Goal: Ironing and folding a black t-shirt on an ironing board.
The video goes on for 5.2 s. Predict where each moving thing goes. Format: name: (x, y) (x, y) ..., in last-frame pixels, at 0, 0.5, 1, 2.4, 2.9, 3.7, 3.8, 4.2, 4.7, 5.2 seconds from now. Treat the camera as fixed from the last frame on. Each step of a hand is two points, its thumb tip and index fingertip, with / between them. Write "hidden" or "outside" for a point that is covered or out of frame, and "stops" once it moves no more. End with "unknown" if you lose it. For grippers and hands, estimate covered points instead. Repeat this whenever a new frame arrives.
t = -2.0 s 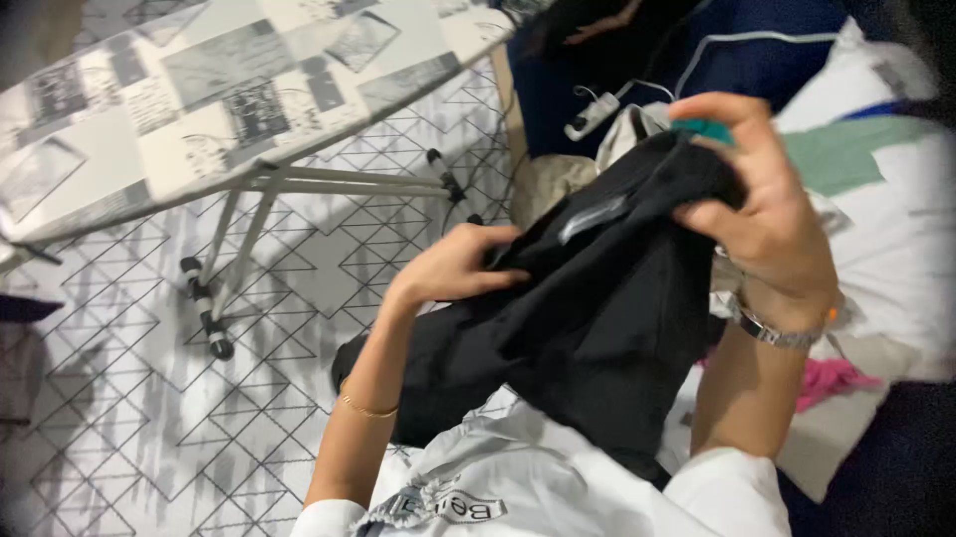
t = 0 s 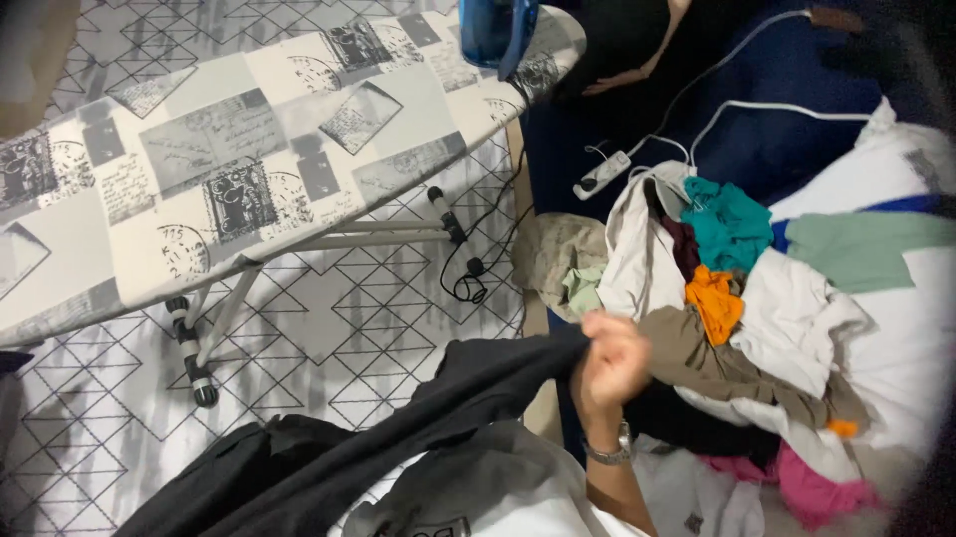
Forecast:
black t-shirt: (366, 447) (392, 409) hidden (370, 304) (325, 257) (330, 244) (330, 246) (336, 265) (351, 250) (366, 225)
right hand: (592, 338)/(595, 343) (603, 305)/(604, 288) unknown

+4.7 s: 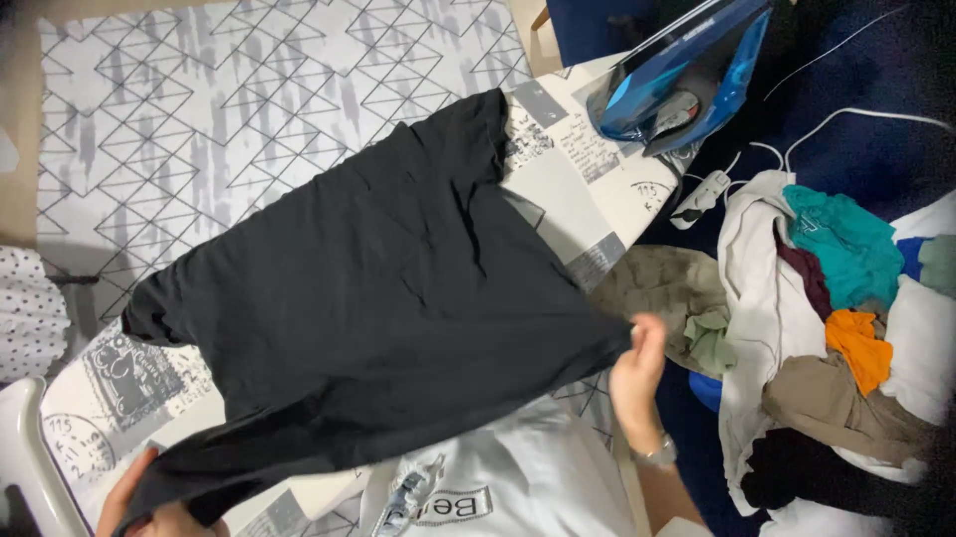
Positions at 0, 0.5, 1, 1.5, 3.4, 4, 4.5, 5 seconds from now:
black t-shirt: (373, 306) (393, 273) (345, 161) (293, 44) (246, 185) (396, 316) (417, 310) (440, 309)
left hand: (167, 483)/(147, 466) (152, 453)/(163, 446) unknown
right hand: (628, 338)/(624, 321) (625, 288)/(603, 257) unknown

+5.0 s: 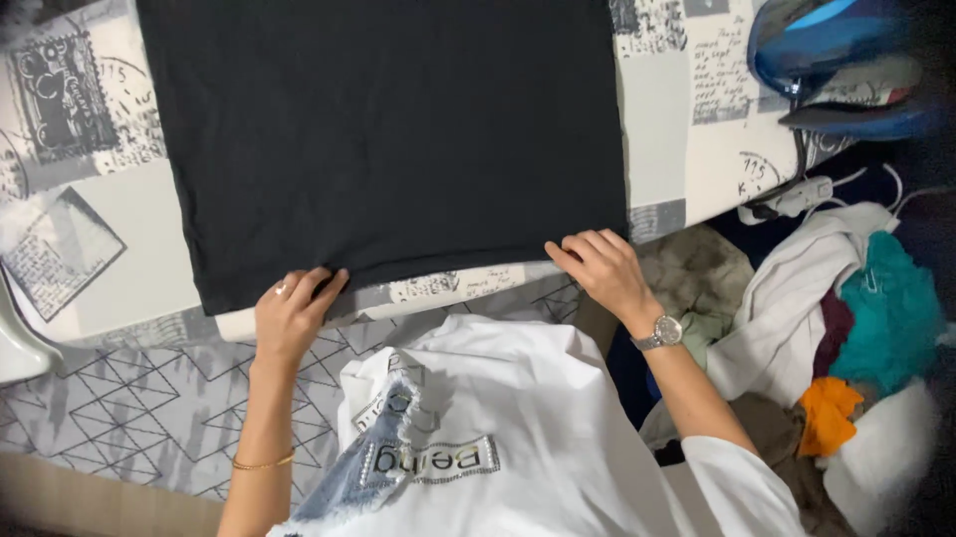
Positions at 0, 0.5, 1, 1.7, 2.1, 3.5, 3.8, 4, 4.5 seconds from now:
black t-shirt: (391, 119) (446, 97) (453, 105) (412, 132) (371, 126) (162, 38) stops
blue steam iron: (844, 67) (844, 67) (844, 67) (871, 83) (802, 48) (491, 217) (512, 119) (451, 116) (391, 84)
left hand: (327, 293)/(342, 274) (325, 303)/(317, 278) (315, 300)/(316, 284) (429, 302)/(443, 272) (427, 307)/(447, 280) (225, 108)/(202, 119) (208, 112)/(203, 126) (273, 191)/(266, 210) (299, 266)/(299, 281)
right hand: (566, 258)/(548, 245) (634, 256)/(610, 237) (643, 263)/(624, 245) (843, 125)/(876, 111) (857, 98)/(865, 84) (435, 200)/(485, 182) (447, 75)/(482, 102) (378, 83)/(421, 93) (304, 62)/(352, 46)

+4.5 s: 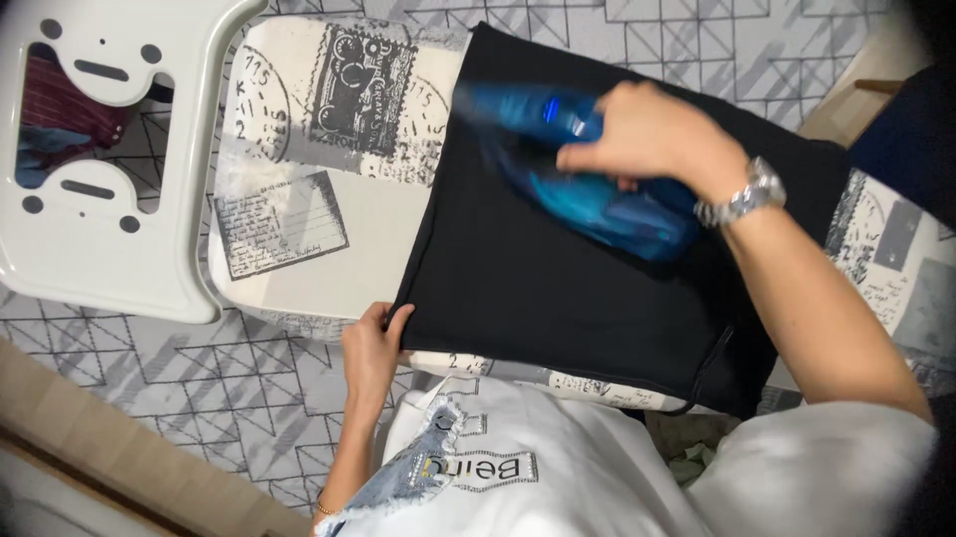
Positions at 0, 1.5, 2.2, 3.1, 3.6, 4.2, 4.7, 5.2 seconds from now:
blue steam iron: (583, 172) (511, 286) (523, 285) (643, 298) (680, 232) (635, 231) (685, 327) (637, 318)
left hand: (412, 304)/(400, 313) (338, 298)/(335, 294) (400, 321)/(394, 316) (389, 274)/(370, 271) (537, 306)/(541, 280) (479, 311)/(491, 304) (266, 154)/(231, 153) (266, 166)/(240, 186)
right hand: (561, 159)/(609, 162) (512, 306)/(546, 273) (535, 309)/(556, 263) (664, 316)/(696, 280) (683, 242)/(712, 229) (612, 252)/(624, 202) (645, 367)/(657, 328) (596, 351)/(624, 324)

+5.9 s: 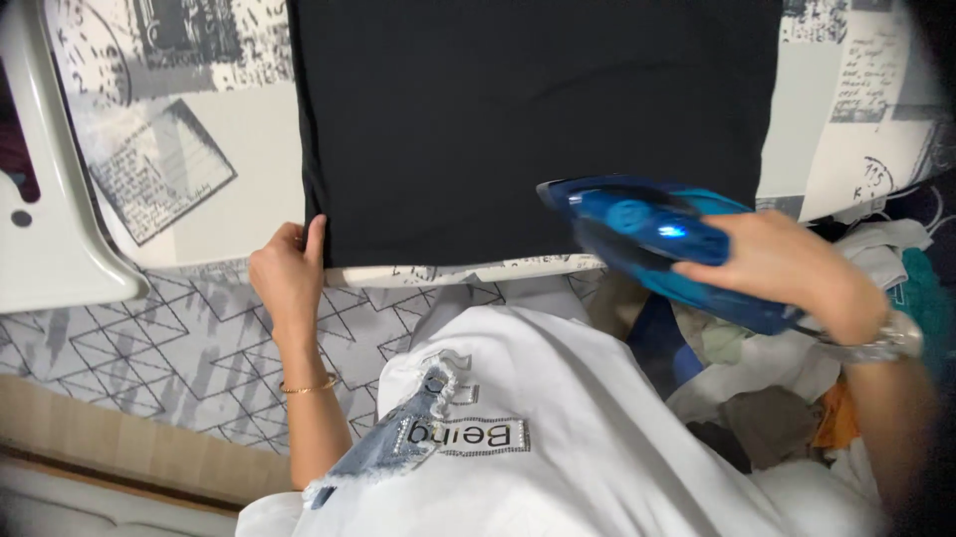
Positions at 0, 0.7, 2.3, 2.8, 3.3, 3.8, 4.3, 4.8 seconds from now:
black t-shirt: (538, 104) (538, 104) (588, 94) outside stops
blue steam iron: (672, 246) (772, 199) (905, 8) (836, 54) (657, 89) (806, 46) (744, 58) (628, 64)
left hand: (320, 218)/(307, 242) (342, 87)/(324, 91) outside outside outside (379, 133)/(348, 149) (409, 233)/(390, 247) (406, 223)/(390, 245)
right hand: (679, 274)/(707, 248) (693, 274)/(720, 266) (779, 124)/(761, 171) (772, 122)/(762, 167) (568, 212)/(599, 217) (783, 74)/(771, 129) (731, 52)/(740, 99) (588, 118)/(635, 121)

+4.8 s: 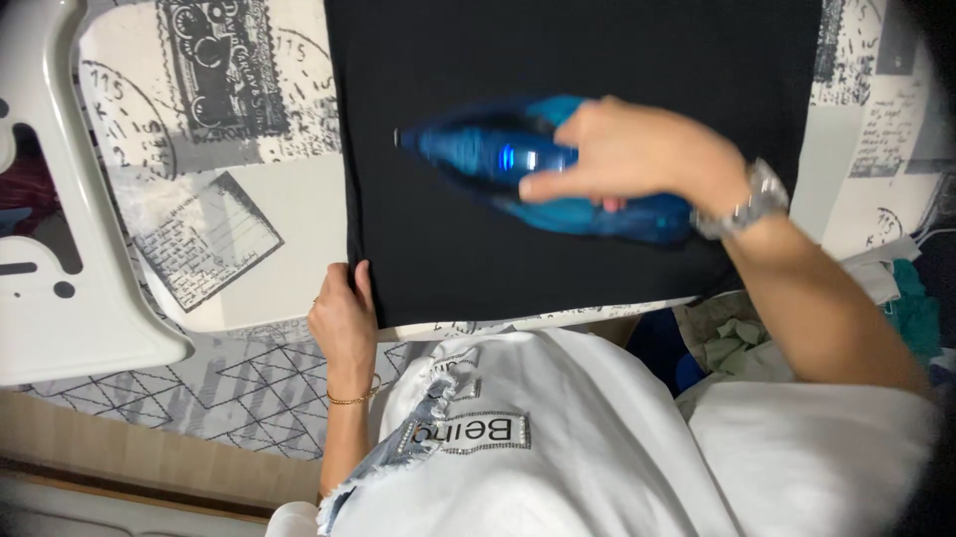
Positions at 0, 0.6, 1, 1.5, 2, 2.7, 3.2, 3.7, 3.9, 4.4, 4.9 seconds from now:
black t-shirt: (575, 90) (575, 90) (575, 90) (586, 113) (549, 74) (593, 206) (544, 67) (500, 72) (482, 77) (489, 103) (480, 108)
blue steam iron: (545, 167) (799, 234) outside outside outside stops
left hand: (365, 264)/(350, 284) (370, 256)/(359, 275) (328, 247)/(316, 257) (298, 241)/(289, 249) (290, 195)/(282, 209) (183, 343)/(204, 353) (297, 276)/(279, 267) outside outside outside outside
right hand: (527, 191)/(581, 189) (792, 241)/(818, 267) outside outside (791, 226)/(809, 215) outside (689, 287)/(694, 265) outside outside outside outside

